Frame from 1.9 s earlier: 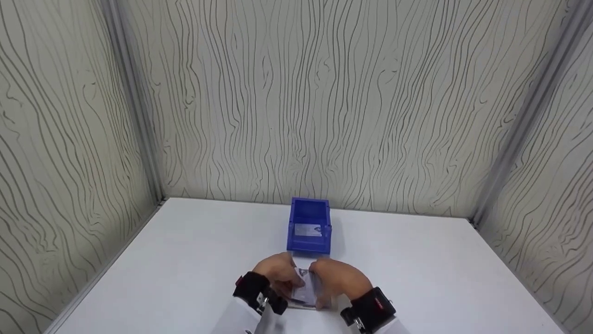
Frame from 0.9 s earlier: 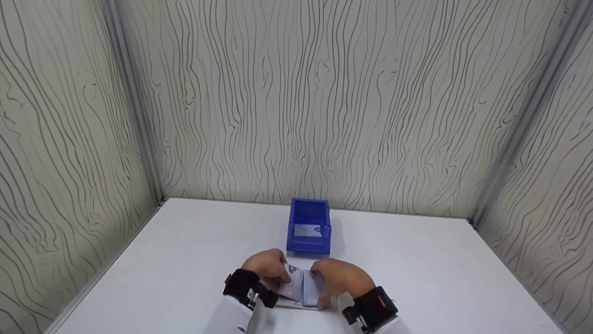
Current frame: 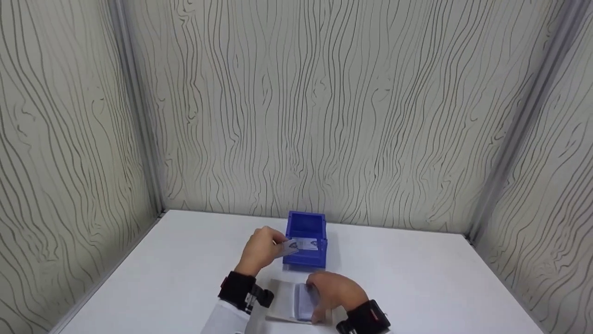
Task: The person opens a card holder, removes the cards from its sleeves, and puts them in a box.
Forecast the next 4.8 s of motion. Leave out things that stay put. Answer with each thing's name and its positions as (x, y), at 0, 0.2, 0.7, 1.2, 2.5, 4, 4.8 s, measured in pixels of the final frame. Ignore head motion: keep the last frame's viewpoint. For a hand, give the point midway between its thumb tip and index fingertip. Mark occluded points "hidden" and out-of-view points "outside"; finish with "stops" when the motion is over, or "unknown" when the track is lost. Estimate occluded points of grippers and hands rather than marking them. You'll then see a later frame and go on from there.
white card with triangle logo: (288, 247) (297, 234) (310, 227) hidden (304, 244) stops
left hand: (292, 251) (302, 238) (313, 232) (316, 244) (297, 264) (296, 299) (283, 290)

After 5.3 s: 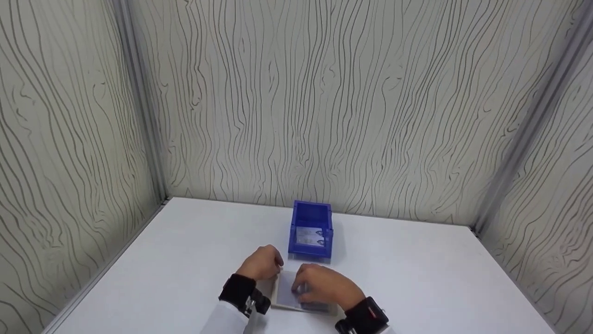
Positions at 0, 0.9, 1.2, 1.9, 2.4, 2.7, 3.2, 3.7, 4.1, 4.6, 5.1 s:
left hand: (286, 276) (286, 276) (288, 274) (306, 295) stops
right hand: (303, 305) (314, 296) (337, 292) (332, 304) (326, 303) (323, 301) (321, 303) (325, 304) (332, 306) (336, 307) (323, 297)

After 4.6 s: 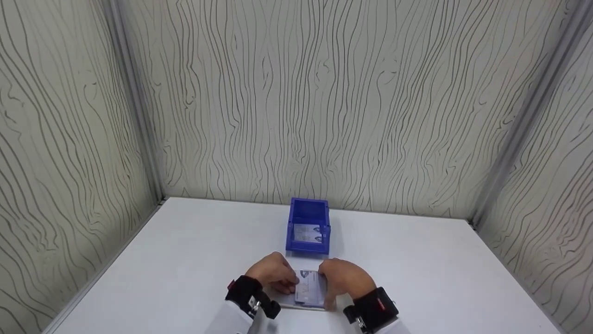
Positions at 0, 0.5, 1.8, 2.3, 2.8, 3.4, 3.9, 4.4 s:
white card with triangle logo: (307, 287) (306, 286) (298, 285) (299, 285) (298, 285) (286, 278) (283, 273) (294, 233)
left hand: (304, 291) (303, 292) (299, 292) (302, 291) (299, 291) (290, 283) (288, 274) (298, 240)
right hand: (334, 303) (322, 293) (324, 303) stops

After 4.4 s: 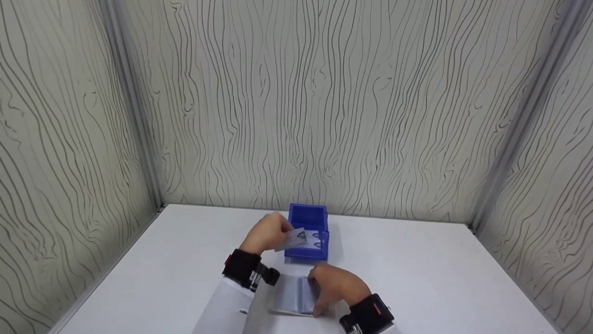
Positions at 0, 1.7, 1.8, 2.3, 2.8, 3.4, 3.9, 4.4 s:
white card with triangle logo: (292, 238) (318, 240) (318, 241) (306, 239) stops
left hand: (296, 246) (318, 244) (318, 244) (307, 247) (294, 286) (295, 301) stops

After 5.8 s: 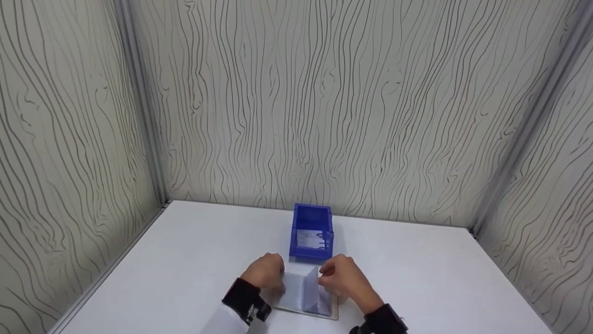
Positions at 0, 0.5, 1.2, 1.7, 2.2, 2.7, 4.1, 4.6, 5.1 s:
left hand: (287, 293) (285, 294) (288, 295) (289, 295) (288, 294) (316, 301) stops
right hand: (326, 286) (308, 298) (324, 300) (331, 304) stops

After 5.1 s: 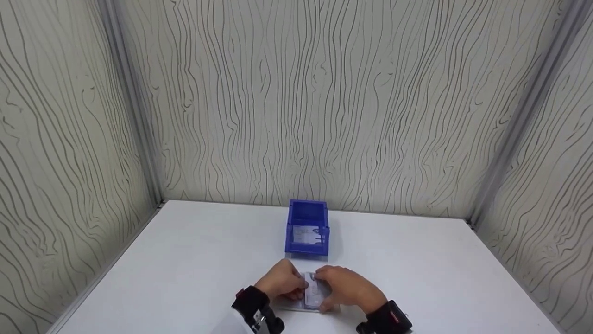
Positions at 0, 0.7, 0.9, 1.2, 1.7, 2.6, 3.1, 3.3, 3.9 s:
white card with triangle logo: (312, 289) (313, 290) (311, 289) (308, 288) (308, 288) (308, 288) (300, 287) (295, 285) (286, 278)
left hand: (313, 297) (312, 296) (309, 295) (309, 297) (310, 298) (309, 299) (302, 295) (298, 293) (290, 282)

